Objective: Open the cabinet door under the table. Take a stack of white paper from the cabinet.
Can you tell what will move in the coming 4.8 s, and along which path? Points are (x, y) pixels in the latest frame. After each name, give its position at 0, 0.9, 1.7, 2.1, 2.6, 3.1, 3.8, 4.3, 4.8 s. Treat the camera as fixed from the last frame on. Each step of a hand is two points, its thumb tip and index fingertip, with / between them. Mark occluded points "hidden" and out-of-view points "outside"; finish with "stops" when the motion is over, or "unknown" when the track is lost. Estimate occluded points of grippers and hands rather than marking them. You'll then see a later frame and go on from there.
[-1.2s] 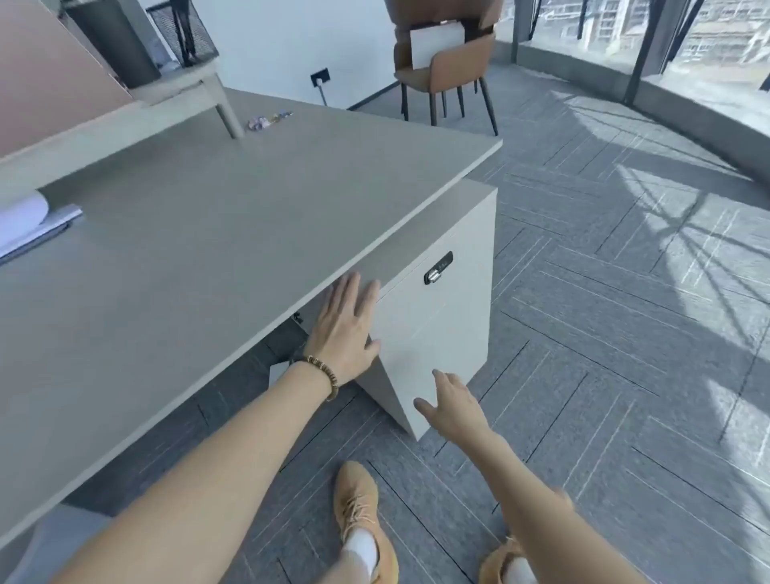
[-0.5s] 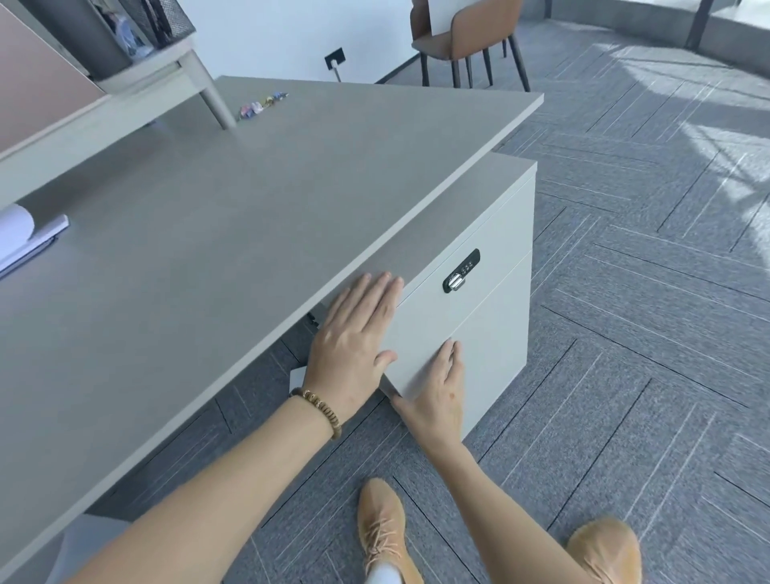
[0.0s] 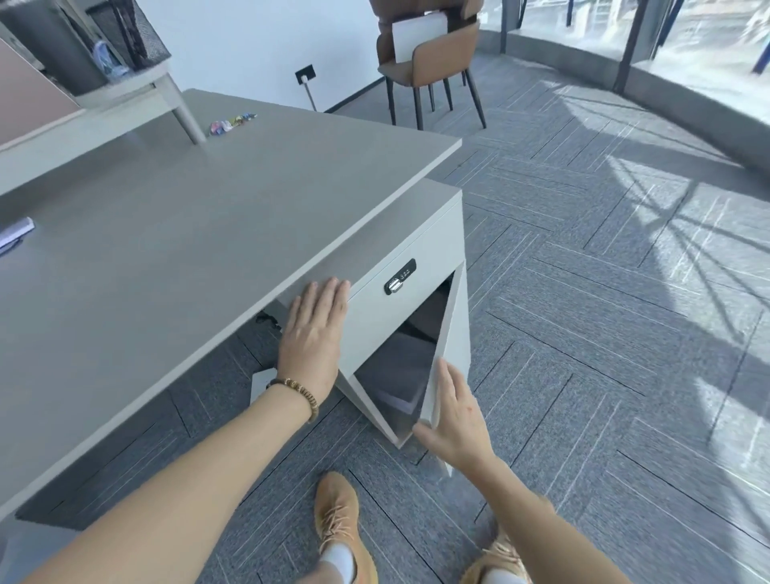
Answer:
light gray cabinet door: (452, 361) (534, 339) (552, 328) stops
stack of white paper: (397, 370) (397, 370) (397, 370) (397, 370) (397, 370) (401, 372) (421, 395) (444, 395) (502, 422)
left hand: (327, 352)/(338, 286) (369, 363)/(333, 292) (417, 387)/(393, 367) (412, 392)/(387, 383) (410, 392)/(393, 404) (411, 410)/(394, 423) (425, 416)/(416, 430) (444, 414)/(432, 421) (477, 468)/(472, 455)
right hand: (419, 423)/(443, 358) (520, 349)/(563, 308) (450, 373)/(459, 356) (428, 373)/(435, 360) (420, 357)/(428, 343) (439, 371)/(442, 367) (457, 398)/(459, 405) (492, 408)/(489, 409) (562, 423)/(557, 432)

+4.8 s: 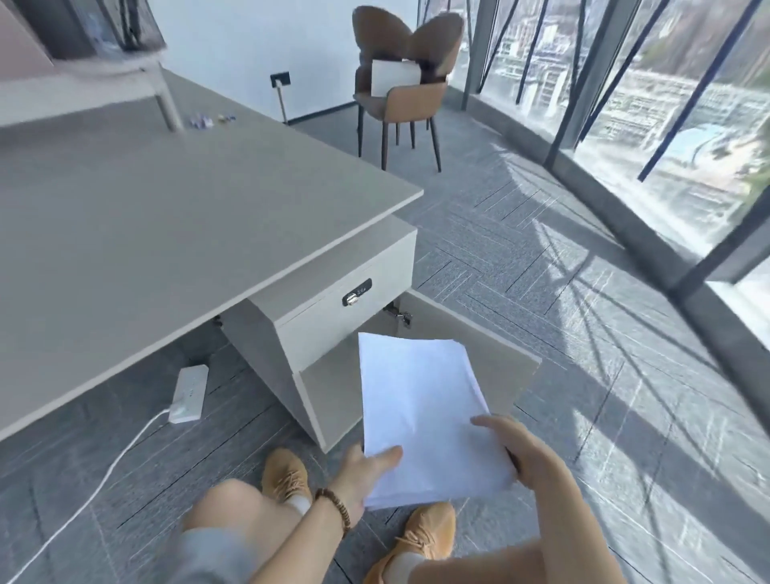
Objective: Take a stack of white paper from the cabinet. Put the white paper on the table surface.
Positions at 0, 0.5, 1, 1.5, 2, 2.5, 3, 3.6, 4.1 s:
stack of white paper: (427, 419) (349, 346) outside outside outside outside outside (158, 172) (203, 148)
left hand: (402, 457)/(399, 448) (276, 392)/(294, 368) outside outside outside outside outside (143, 182)/(151, 202) (171, 166)/(164, 170)
right hand: (471, 425)/(466, 432) (437, 308)/(431, 295) (106, 183)/(106, 170) (14, 132)/(12, 117) outside (19, 132)/(21, 116) (68, 189)/(100, 200) (218, 166)/(228, 175) (255, 145)/(263, 149)

